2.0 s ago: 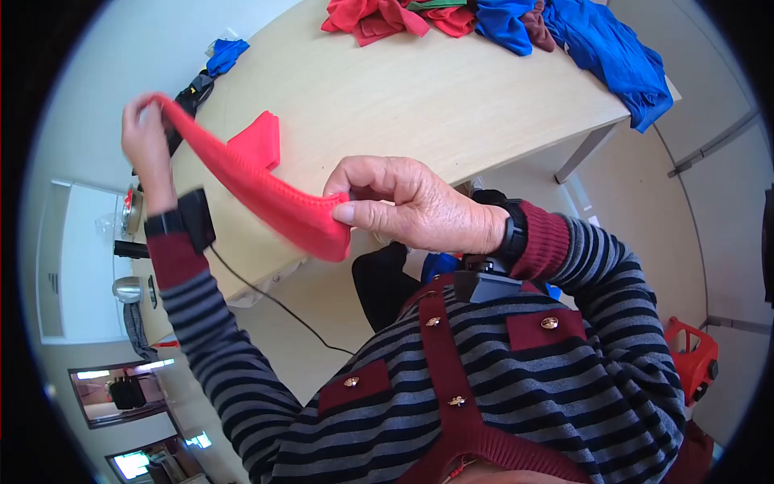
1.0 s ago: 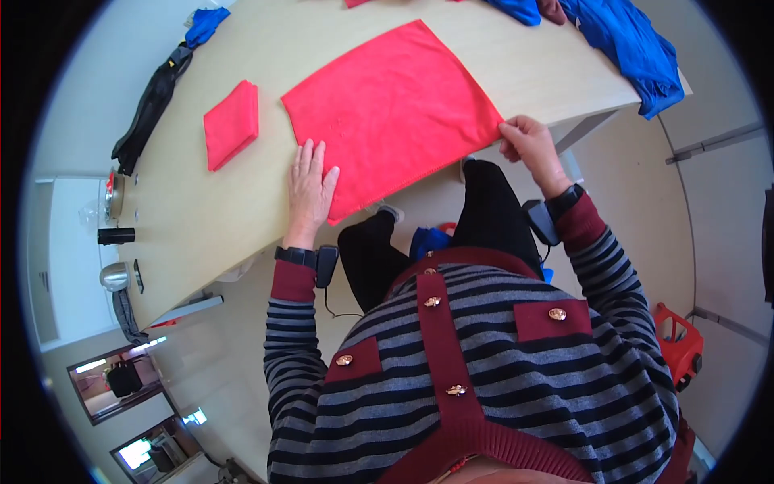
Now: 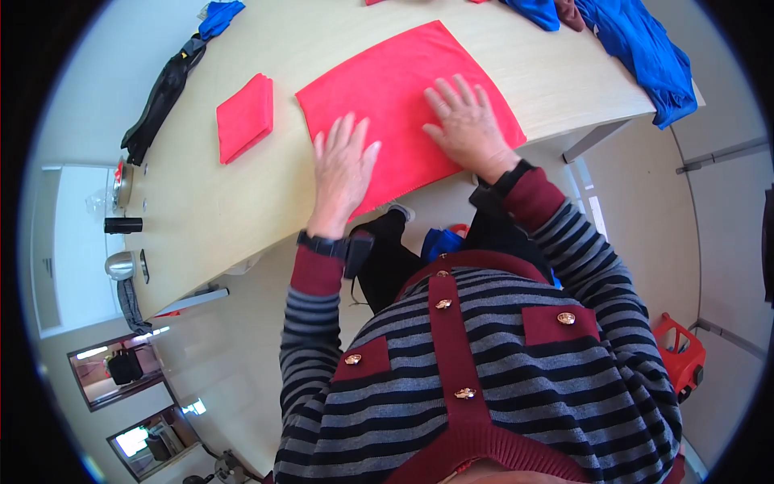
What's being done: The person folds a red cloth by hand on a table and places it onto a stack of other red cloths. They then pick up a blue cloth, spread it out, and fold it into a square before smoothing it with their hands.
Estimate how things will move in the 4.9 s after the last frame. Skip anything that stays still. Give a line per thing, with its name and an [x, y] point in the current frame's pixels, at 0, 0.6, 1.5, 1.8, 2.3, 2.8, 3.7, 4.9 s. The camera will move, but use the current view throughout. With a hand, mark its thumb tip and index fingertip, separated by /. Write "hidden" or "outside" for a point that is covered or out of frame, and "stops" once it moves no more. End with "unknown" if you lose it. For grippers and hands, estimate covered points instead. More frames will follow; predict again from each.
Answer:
red cloth: [402, 114] [406, 114] [419, 106] [421, 117] [406, 103] [401, 110] [406, 108] [392, 118]
left hand: [375, 149]/[357, 121] [343, 100]/[329, 80] unknown
right hand: [426, 123]/[434, 87] [450, 114]/[459, 82] [450, 116]/[460, 81] [452, 113]/[461, 79] [452, 110]/[460, 78] [448, 109]/[457, 77] [451, 109]/[460, 78] [453, 172]/[436, 138]

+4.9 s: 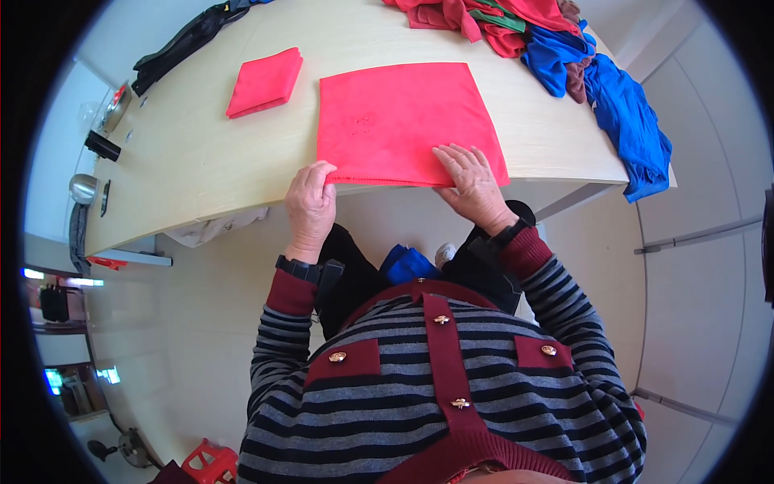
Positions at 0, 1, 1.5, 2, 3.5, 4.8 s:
red cloth: [405, 123] [398, 130] [403, 133] [402, 140] [400, 143] [409, 142]
left hand: [323, 183]/[330, 166] [320, 109]/[316, 111] [323, 127]/[309, 115] [316, 154]/[307, 136] [337, 139]/[319, 121] [358, 133]/[355, 115]
right hand: [439, 188]/[435, 153] [470, 108]/[472, 109] [486, 127]/[494, 129] [485, 138]/[490, 131] [467, 128]/[478, 107] unknown

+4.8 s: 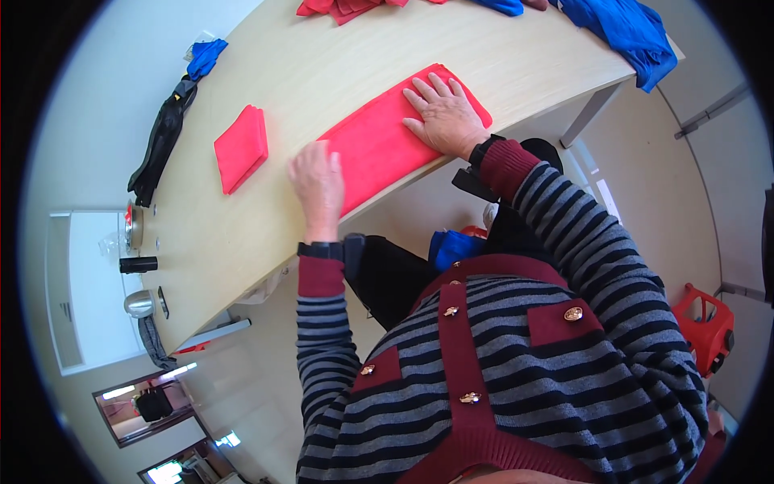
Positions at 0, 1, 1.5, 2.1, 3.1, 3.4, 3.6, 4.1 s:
red cloth: [389, 138] [381, 141] [382, 141] [367, 154] [401, 133] [393, 133] stops
left hand: [337, 156]/[326, 141] [317, 179]/[297, 166] [319, 180]/[310, 187] [291, 165]/[294, 152] [406, 99]/[400, 114] [363, 142]/[358, 133] [378, 158]/[370, 137] [397, 170]/[371, 136]

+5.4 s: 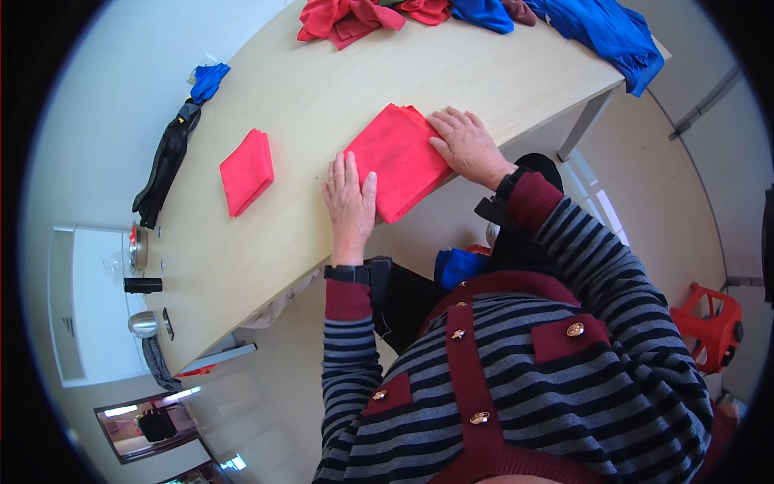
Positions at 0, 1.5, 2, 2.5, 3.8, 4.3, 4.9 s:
red cloth: [398, 160] [384, 163] [384, 167] [399, 169] [384, 142] stops
left hand: [374, 175]/[347, 153] [398, 210]/[392, 177] [404, 213]/[406, 187] [387, 179]/[365, 153] [373, 191]/[362, 168] [368, 194]/[362, 169] [370, 201]/[363, 171]
right hand: [432, 140]/[430, 115] [388, 153]/[378, 127] [389, 155]/[376, 129] [386, 157]/[378, 130] [394, 183]/[384, 147] [415, 161]/[395, 138] [441, 160]/[415, 136]

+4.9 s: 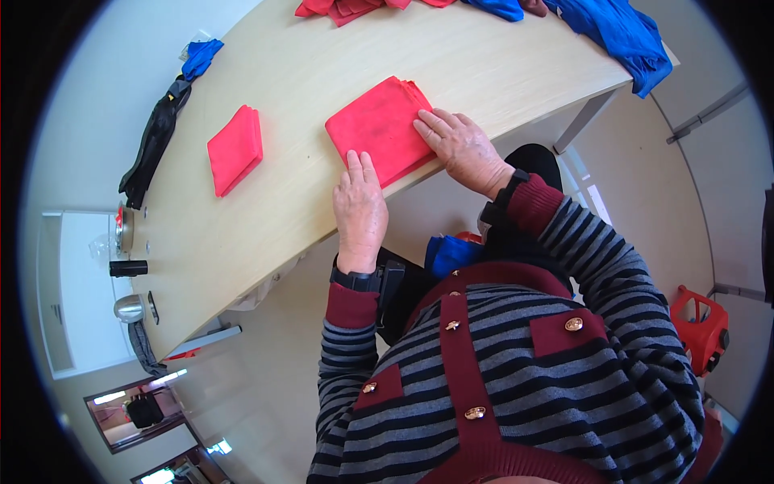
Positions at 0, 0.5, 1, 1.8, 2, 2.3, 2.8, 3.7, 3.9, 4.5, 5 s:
left hand: [366, 186]/[360, 155] [367, 189]/[359, 158] [371, 198]/[365, 169] [384, 160]/[353, 132] [392, 177]/[363, 147] [395, 191]/[368, 158] [394, 197]/[375, 162] [388, 200]/[383, 171] [388, 203]/[384, 172] [392, 198]/[383, 169] [376, 157]/[354, 134]
right hand: [442, 148]/[418, 122] [386, 141]/[368, 112] [371, 148]/[368, 116] [373, 150]/[370, 118] [369, 149]/[366, 117] [377, 139]/[374, 109] [381, 134]/[379, 105] [350, 178]/[344, 151] [371, 151]/[364, 121] [416, 116]/[412, 90] [371, 137]/[363, 110]

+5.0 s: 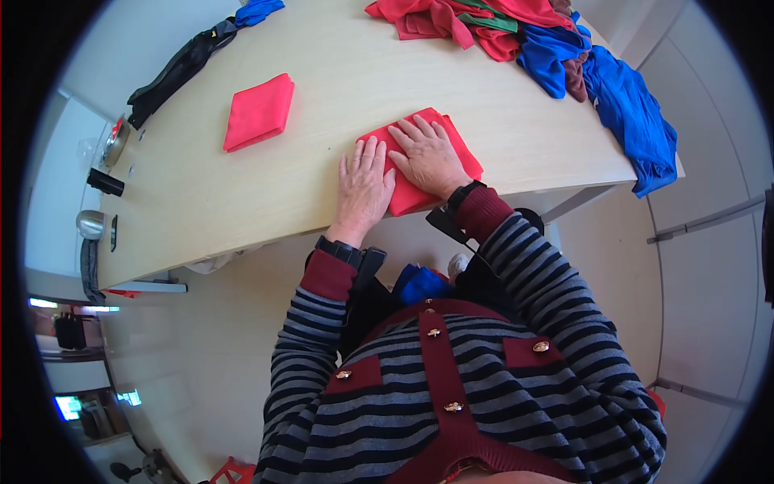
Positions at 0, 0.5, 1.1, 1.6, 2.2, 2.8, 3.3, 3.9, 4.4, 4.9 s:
red cloth: [414, 161] [411, 159] [407, 155] [403, 157] [360, 208] [287, 155] [253, 102] stops
left hand: [391, 172]/[380, 144] [428, 199]/[417, 164] [417, 204]/[413, 174] [410, 216]/[410, 195] [348, 215]/[359, 206] [261, 144]/[270, 141] [240, 102]/[248, 101] [234, 115]/[241, 118] [342, 186]/[341, 188] [349, 187]/[347, 187]
right hand: [394, 153]/[396, 125] [424, 148]/[431, 121] [440, 147]/[439, 118] [425, 142]/[438, 117] [375, 192]/[377, 156] [432, 170]/[433, 146] [428, 175]/[433, 147] [429, 172]/[434, 145] [471, 209]/[463, 187] [510, 429]/[517, 429]

